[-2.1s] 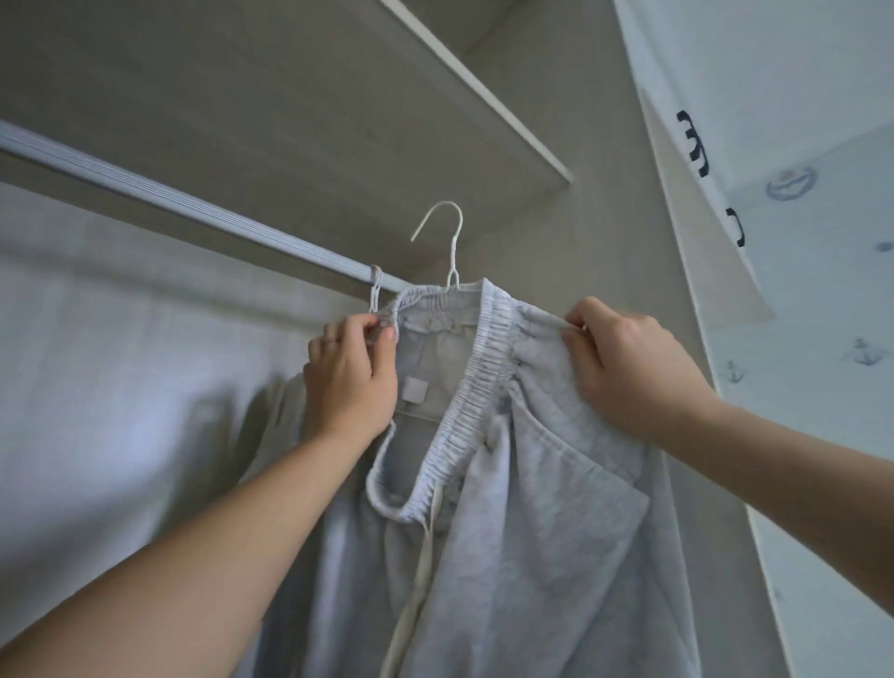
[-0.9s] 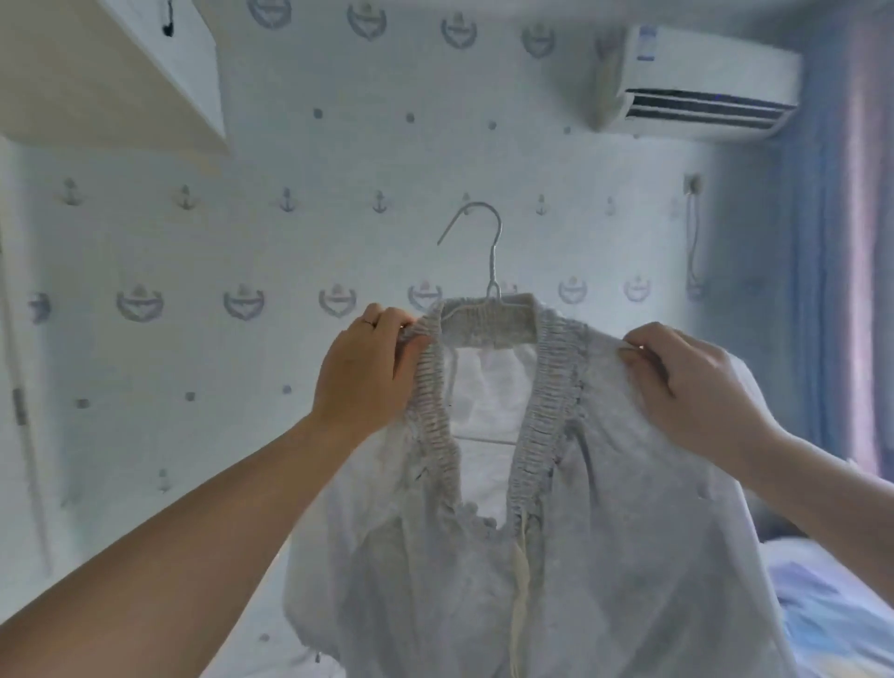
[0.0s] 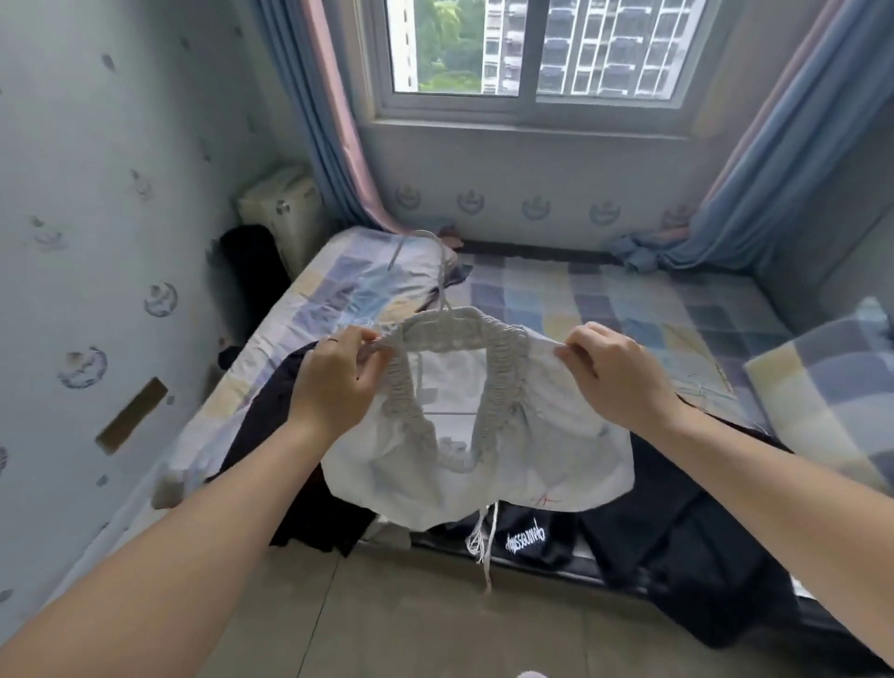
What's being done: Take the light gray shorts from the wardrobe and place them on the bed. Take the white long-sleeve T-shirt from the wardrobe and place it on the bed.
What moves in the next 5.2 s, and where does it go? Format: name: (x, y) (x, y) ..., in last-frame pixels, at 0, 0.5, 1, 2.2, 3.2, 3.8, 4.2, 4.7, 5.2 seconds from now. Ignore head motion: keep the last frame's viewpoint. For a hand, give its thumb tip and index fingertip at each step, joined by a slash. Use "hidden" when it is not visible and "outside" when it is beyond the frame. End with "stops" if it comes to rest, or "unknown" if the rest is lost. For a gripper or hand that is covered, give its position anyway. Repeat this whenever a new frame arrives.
light gray drawstring shorts: (475, 447) (517, 424) (499, 413) (478, 428) stops
left hand: (385, 350)/(375, 344) (457, 358)/(450, 356) (471, 368)/(462, 369) (475, 397)/(467, 386) (449, 382)/(418, 363) (375, 617)/(295, 642) unknown
right hand: (560, 345)/(573, 359) (578, 374)/(584, 383) (560, 383)/(563, 395) (523, 397)/(533, 389) (482, 371)/(474, 347) (414, 567)/(357, 531) unknown

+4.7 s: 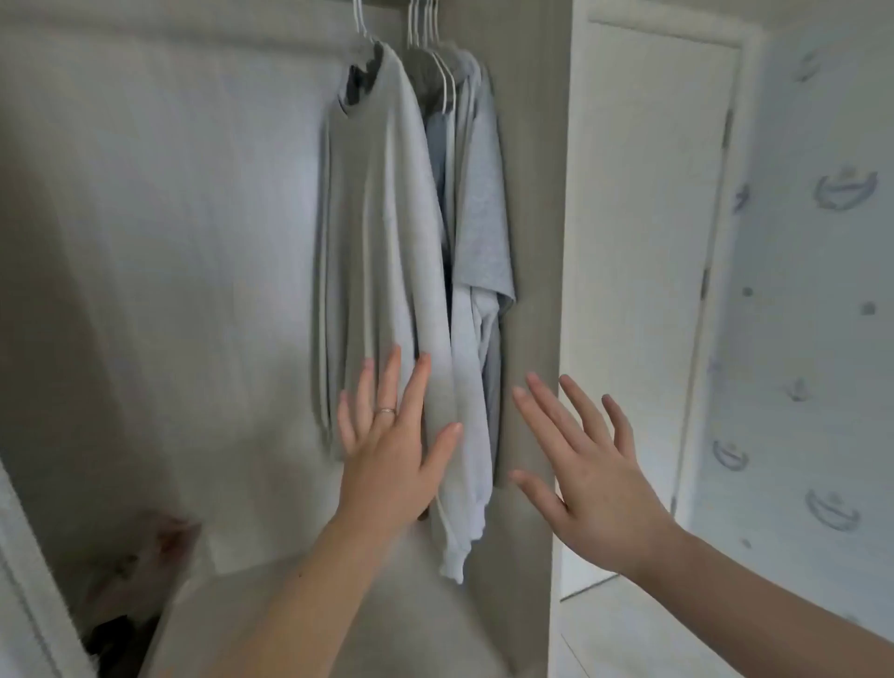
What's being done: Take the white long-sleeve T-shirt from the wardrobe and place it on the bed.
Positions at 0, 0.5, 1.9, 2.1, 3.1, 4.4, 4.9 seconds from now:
white long-sleeve T-shirt: (391, 280) (391, 280) (413, 189) (405, 187) (512, 182) hidden hidden
left hand: (453, 423)/(422, 358) (367, 190)/(335, 138) (354, 107)/(342, 110) (344, 99)/(324, 99) outside outside unknown
right hand: (517, 468)/(520, 392) (430, 154)/(421, 100) (364, 27)/(366, 22) (360, 12)/(362, 12) outside unknown

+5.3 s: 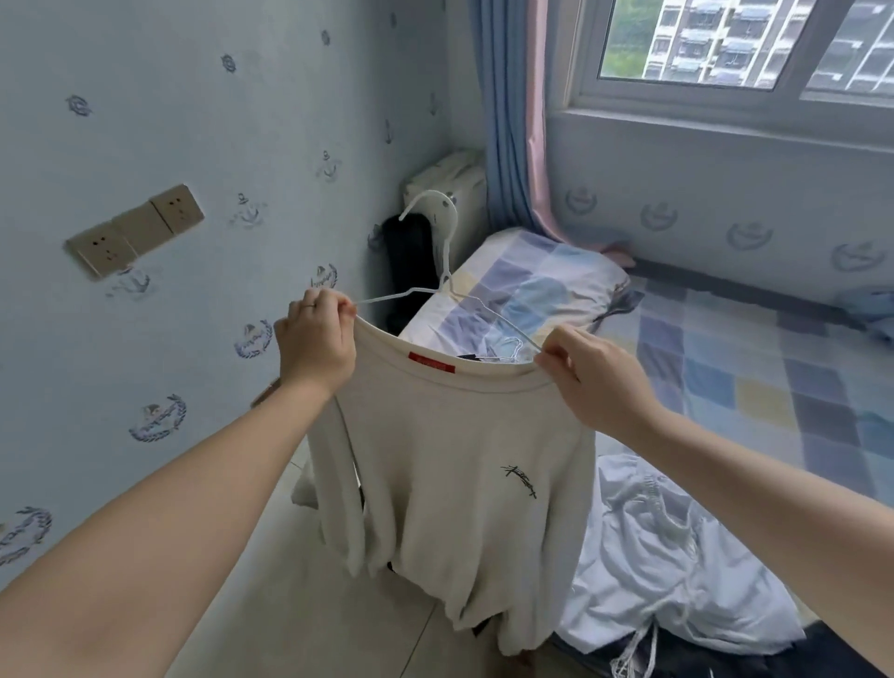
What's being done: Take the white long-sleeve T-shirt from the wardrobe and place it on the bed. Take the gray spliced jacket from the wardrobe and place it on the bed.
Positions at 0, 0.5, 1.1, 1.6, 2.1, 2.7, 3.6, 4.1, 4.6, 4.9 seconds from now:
white long-sleeve T-shirt: (454, 489) (466, 421) (464, 443) (475, 442) (471, 433) (471, 433) hidden hidden hidden hidden
left hand: (342, 305)/(341, 310) (415, 296)/(412, 300) (453, 343)/(451, 346) (466, 363)/(462, 348) (470, 370)/(470, 353) (543, 435)/(560, 404) unknown
right hand: (542, 352)/(553, 360) (547, 325)/(552, 330) (538, 371)/(540, 375) (523, 378)/(540, 369) (503, 386)/(524, 373) (580, 462)/(629, 452) unknown

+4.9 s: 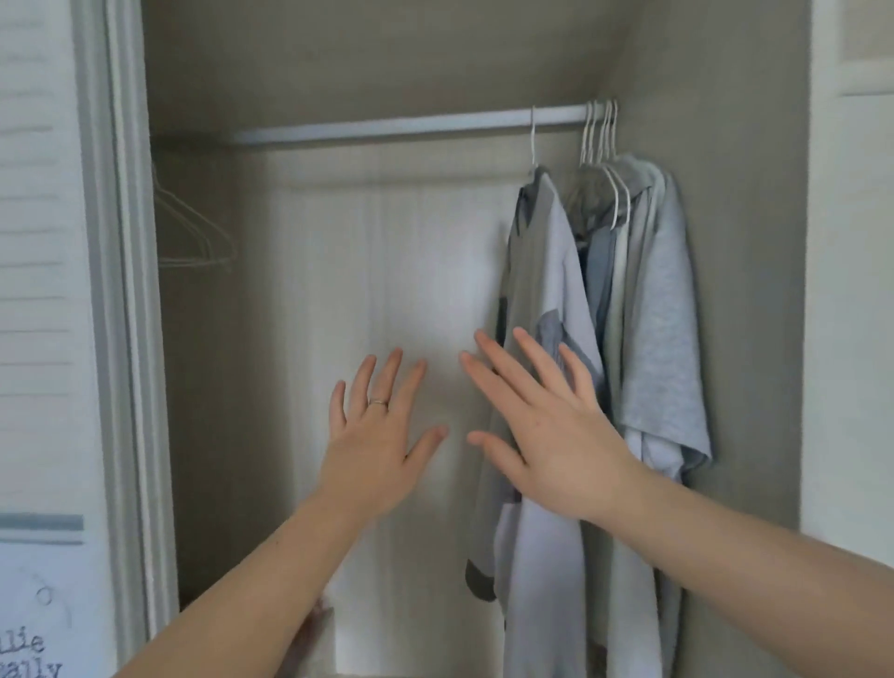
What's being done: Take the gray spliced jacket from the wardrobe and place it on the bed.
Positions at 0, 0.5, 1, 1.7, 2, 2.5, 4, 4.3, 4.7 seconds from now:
gray spliced jacket: (538, 377) (538, 377) (564, 327) (573, 318) (580, 311) (588, 304) hidden hidden hidden
left hand: (442, 423)/(417, 359) (472, 290)/(460, 250) (517, 238)/(509, 224) (531, 233)/(520, 223) (537, 219)/(527, 209) (542, 200)/(525, 188) unknown
right hand: (472, 433)/(469, 358) (486, 248)/(489, 197) (551, 187)/(553, 183) (547, 169)/(549, 176) (552, 150)/(566, 158) (560, 126)/(576, 131) unknown

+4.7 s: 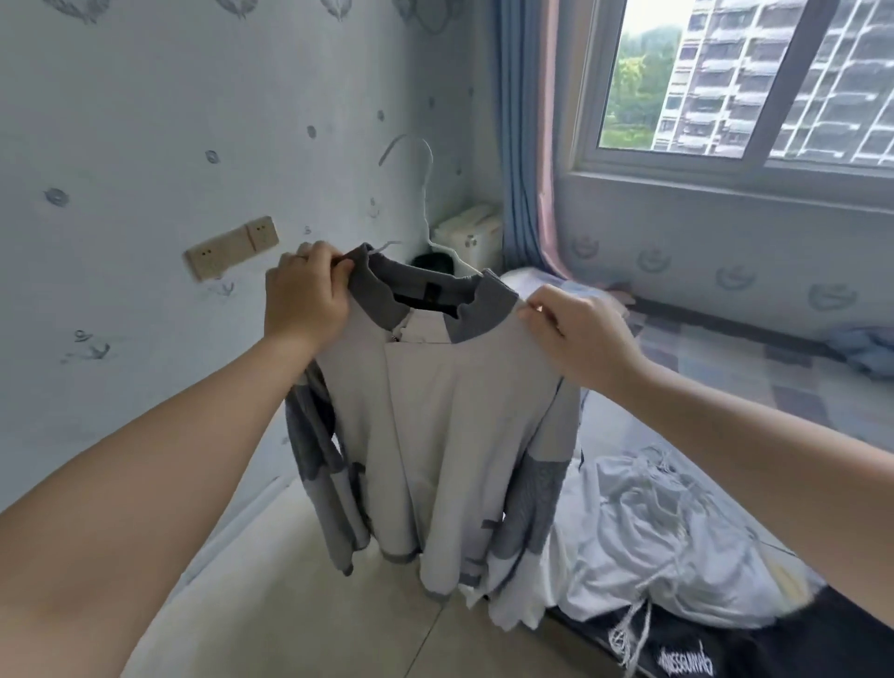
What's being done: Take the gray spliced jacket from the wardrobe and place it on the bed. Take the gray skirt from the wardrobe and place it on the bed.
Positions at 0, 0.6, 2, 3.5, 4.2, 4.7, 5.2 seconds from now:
gray spliced jacket: (440, 440) (502, 381) (498, 408) (516, 367) hidden hidden hidden
left hand: (340, 259)/(334, 265) (452, 295)/(446, 298) (493, 374)/(491, 367) (604, 432)/(628, 408) outside unknown
right hand: (530, 308)/(531, 318) (570, 330)/(575, 338) (546, 392)/(554, 391) (625, 463)/(670, 467) outside unknown

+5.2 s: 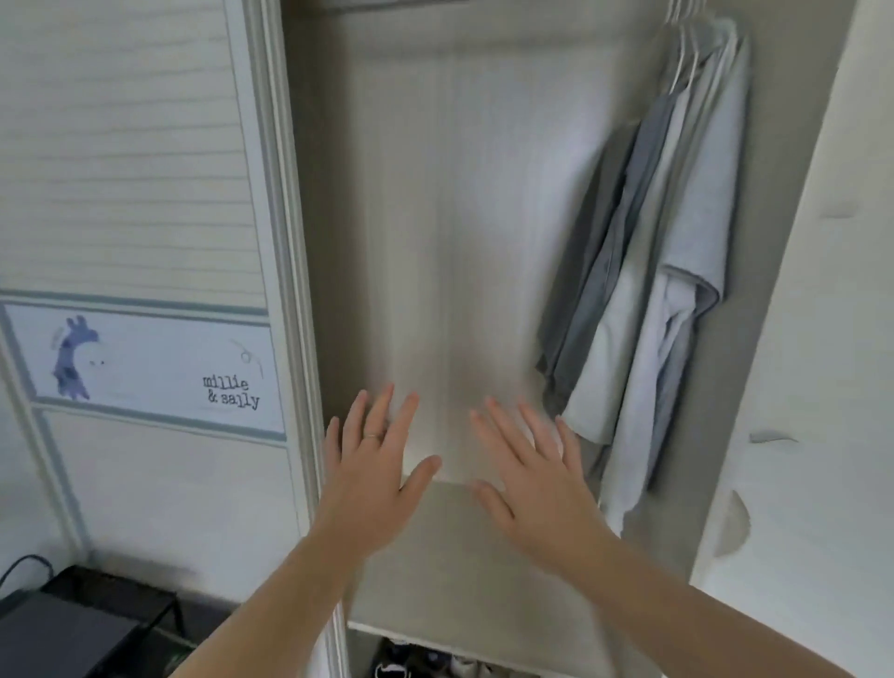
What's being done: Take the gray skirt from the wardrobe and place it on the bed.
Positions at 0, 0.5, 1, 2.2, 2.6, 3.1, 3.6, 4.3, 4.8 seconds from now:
gray skirt: (601, 259) (601, 259) (601, 259) (633, 217) (622, 206) (647, 218) (874, 292) hidden hidden
left hand: (435, 453)/(414, 394) (506, 236)/(492, 189) (567, 168)/(565, 128) (630, 126)/(623, 119) (619, 105)/(613, 92) (607, 89)/(591, 53) outside unknown
right hand: (476, 477)/(475, 415) (528, 222)/(532, 169) (587, 99)/(596, 47) (669, 23)/(660, 22) outside outside outside unknown

